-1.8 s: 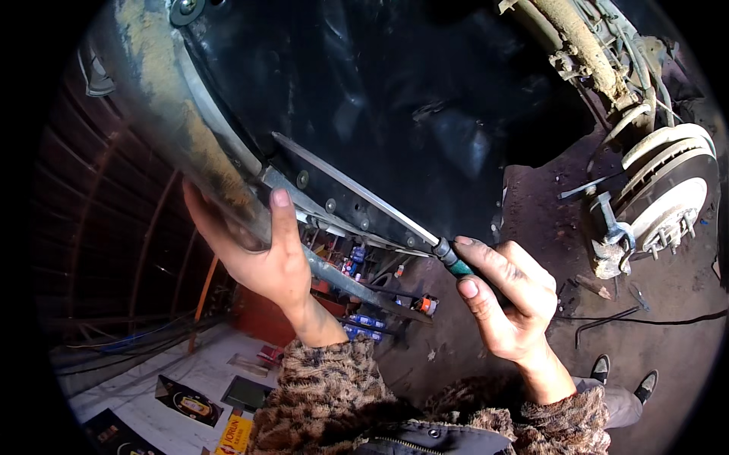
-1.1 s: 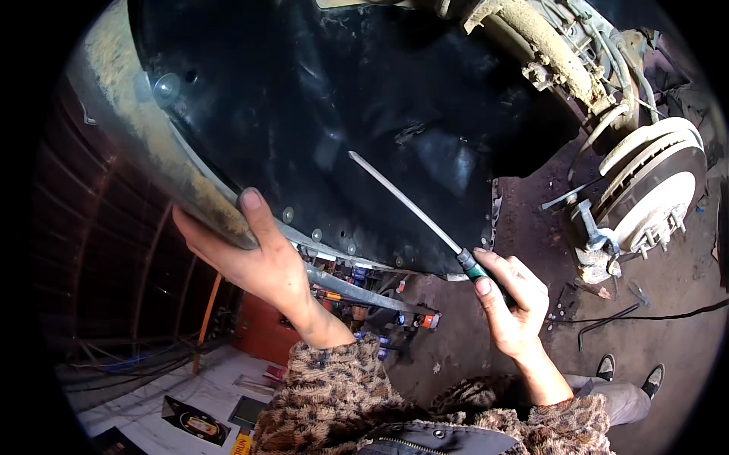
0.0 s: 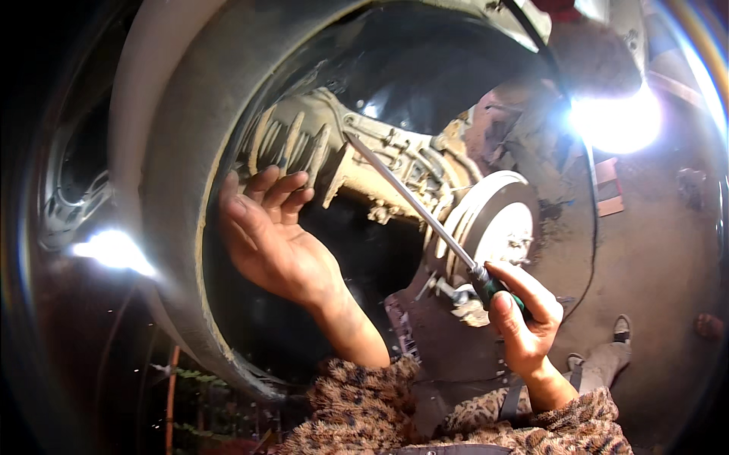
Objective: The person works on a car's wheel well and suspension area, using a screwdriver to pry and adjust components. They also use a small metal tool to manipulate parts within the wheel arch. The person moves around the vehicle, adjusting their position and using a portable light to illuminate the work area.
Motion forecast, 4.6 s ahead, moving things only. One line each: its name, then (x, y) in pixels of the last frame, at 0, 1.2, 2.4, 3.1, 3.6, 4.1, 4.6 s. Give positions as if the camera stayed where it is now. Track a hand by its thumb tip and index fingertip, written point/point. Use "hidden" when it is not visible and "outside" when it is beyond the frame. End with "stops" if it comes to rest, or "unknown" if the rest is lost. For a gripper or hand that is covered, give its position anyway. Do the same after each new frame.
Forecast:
left hand: (227, 206)/(244, 169) (255, 130)/(268, 111) outside outside outside outside/(553, 9) outside
right hand: (492, 299)/(492, 268) (581, 58)/(574, 11) unknown

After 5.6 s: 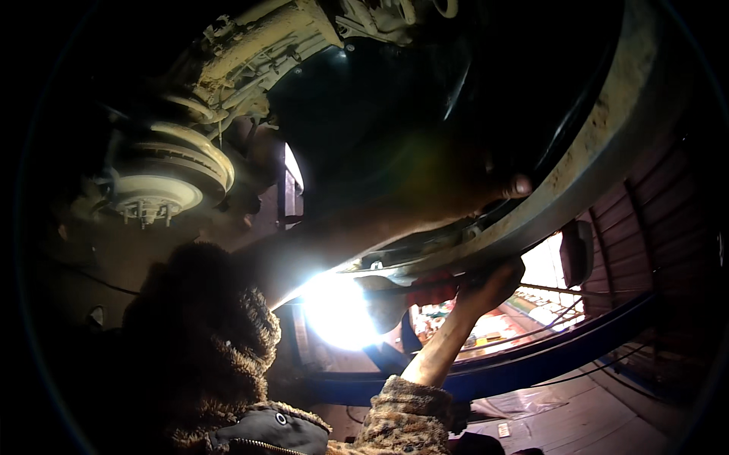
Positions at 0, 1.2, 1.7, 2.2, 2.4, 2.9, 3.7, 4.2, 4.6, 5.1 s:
long screwdriver with green and black handle: (540, 288) (538, 282) (533, 286) (531, 287) (522, 293) (392, 370) (258, 379) (187, 399) (140, 397) (100, 370)
left hand: (552, 175)/(500, 187) (475, 259)/(471, 196) (477, 258)/(469, 212) (477, 268)/(464, 208) (459, 262)/(448, 218) (352, 253)/(351, 229) (154, 380)/(148, 366) unknown
right hand: (512, 266)/(507, 248) (508, 260)/(504, 243) (503, 266)/(502, 246) (502, 267)/(501, 248) (496, 272)/(488, 255) (374, 359)/(361, 356) (248, 394)/(246, 395) (184, 425)/(186, 427) (158, 432)/(150, 418) (114, 399)/(107, 389)

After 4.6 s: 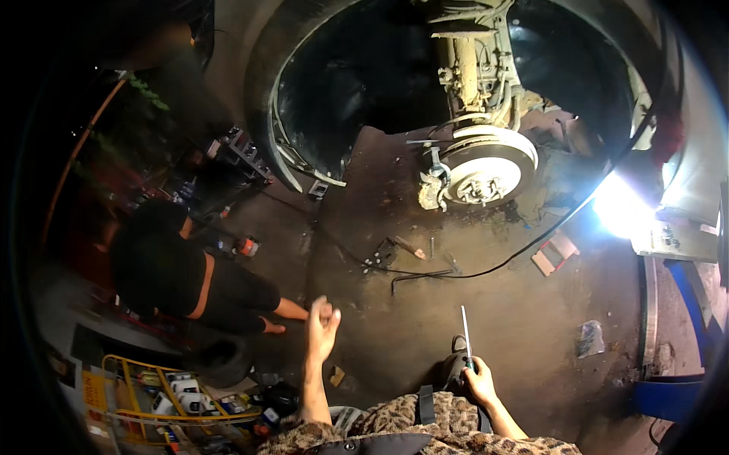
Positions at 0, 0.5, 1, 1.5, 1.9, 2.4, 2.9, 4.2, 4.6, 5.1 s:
long screwdriver with green and black handle: (467, 340) (439, 319) (436, 333) (430, 327) (433, 329) (434, 325) (409, 252) (351, 95) (348, 99) (345, 100)
dusty dark wheel arch trim: (273, 57) (273, 57) (273, 57) (273, 57) outside outside outside outside outside outside
left hand: (337, 313)/(326, 298) (285, 138)/(247, 115) (355, 75)/(341, 39) (313, 63)/(289, 31) (312, 53)/(276, 21) (312, 48)/(272, 22) (307, 44)/(277, 21) (287, 40)/(260, 31) (288, 39)/(261, 26) (290, 42)/(266, 21)
right hand: (464, 369)/(465, 359) (440, 339)/(438, 333) (429, 343)/(438, 343) (424, 337)/(434, 335) (426, 336)/(436, 334) (429, 331)/(438, 331) (413, 275)/(419, 256) (368, 146)/(376, 110) (363, 142)/(375, 109) (358, 143)/(370, 111)

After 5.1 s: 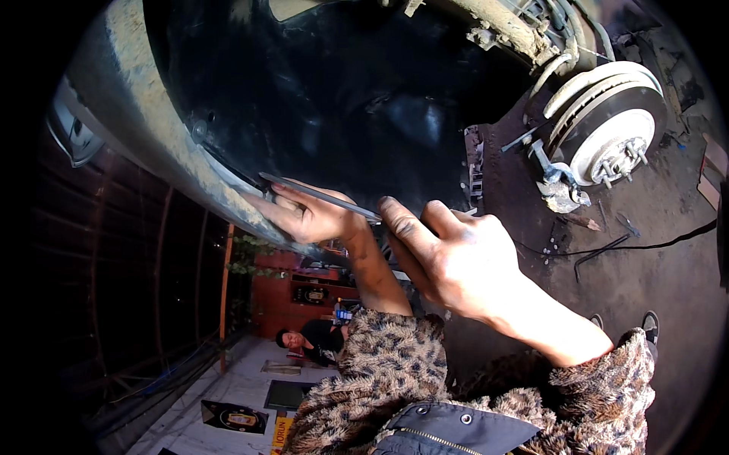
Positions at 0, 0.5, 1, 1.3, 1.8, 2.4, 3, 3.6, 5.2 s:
long screwdriver with green and black handle: (359, 210) (364, 214) (367, 216) (360, 216) (364, 203) (374, 201) (388, 243) (342, 261) hidden
dusty dark wheel arch trim: (137, 102) (160, 111) (166, 100) (173, 113) (224, 152) (239, 34) (187, 144) (162, 206) hidden
left hand: (277, 180)/(237, 193) (293, 186)/(245, 194) (327, 180)/(273, 185) (357, 204)/(297, 205) (323, 171)/(263, 179) (272, 204)/(225, 218) (265, 205)/(222, 190) (255, 228)/(217, 210) unknown
right hand: (410, 242)/(395, 202) (411, 248)/(400, 206) (418, 264)/(409, 211) (406, 267)/(400, 211) (422, 243)/(399, 167) (419, 224)/(411, 184) (417, 279)/(418, 243) (377, 290)/(369, 255) (660, 392)/(662, 391)

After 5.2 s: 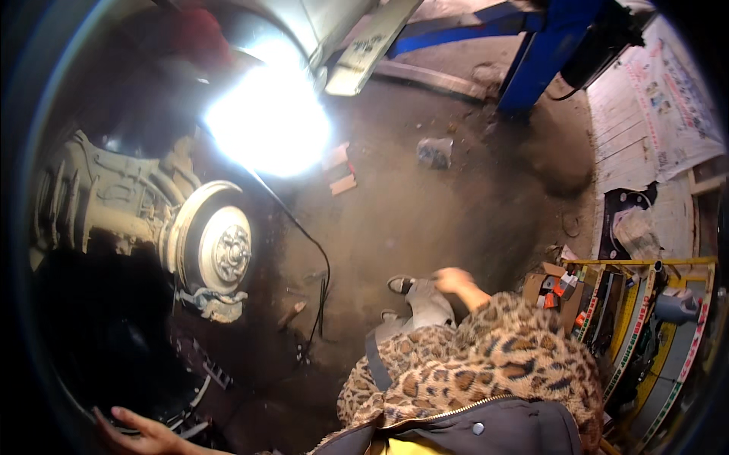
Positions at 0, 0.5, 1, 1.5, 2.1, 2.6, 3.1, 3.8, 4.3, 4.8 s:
long screwdriver with green and black handle: hidden hidden (514, 233) (435, 111) (388, 32) (385, 30) (390, 21) (390, 21) (390, 21) hidden
small flat metal blade: hidden hidden hidden (348, 72) (348, 72) (348, 72) (348, 72) (356, 152) (368, 244) (195, 350)
right hand: (437, 275)/(439, 273) (497, 322)/(498, 328) (509, 242)/(512, 244) (441, 131)/(441, 123) (396, 42)/(392, 32) (392, 41)/(391, 28) (357, 81)/(359, 77) (355, 84)/(362, 85) (382, 257)/(382, 260) (227, 368)/(219, 372)

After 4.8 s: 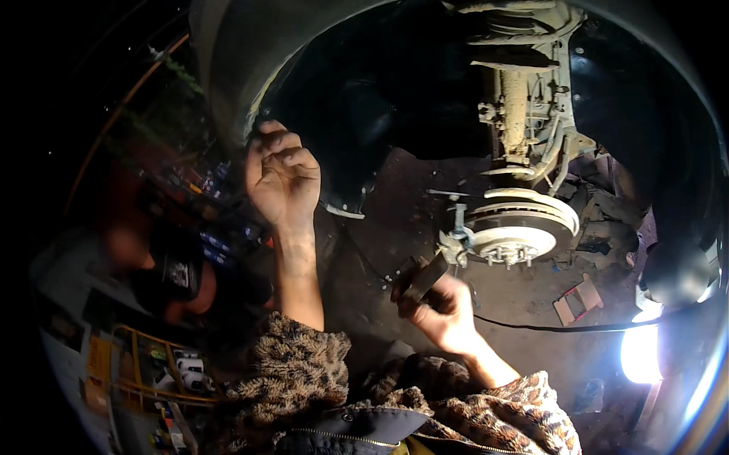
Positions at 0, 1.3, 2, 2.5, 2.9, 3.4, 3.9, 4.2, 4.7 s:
small flat metal blade: (426, 278) (293, 87) (284, 85) (278, 85) (272, 84) (272, 85) (283, 86) (286, 85) (287, 82)
dusty dark wheel arch trim: (256, 57) (214, 66) (217, 67) (234, 47) (203, 26) (198, 25) (231, 36) (238, 30) (227, 36)
left hand: (259, 143)/(260, 129) (257, 127)/(221, 83) (263, 122)/(224, 81) (279, 131)/(240, 90) (264, 137)/(229, 90) (255, 139)/(233, 85) (277, 167)/(266, 103) (294, 167)/(275, 103) (302, 160)/(277, 111)
right hand: (409, 309)/(402, 299) (300, 114)/(301, 95) (288, 112)/(293, 84) (295, 114)/(295, 87) (277, 122)/(297, 98) (278, 123)/(290, 90) (297, 115)/(296, 93) (298, 115)/(296, 94) (292, 104)/(292, 94)

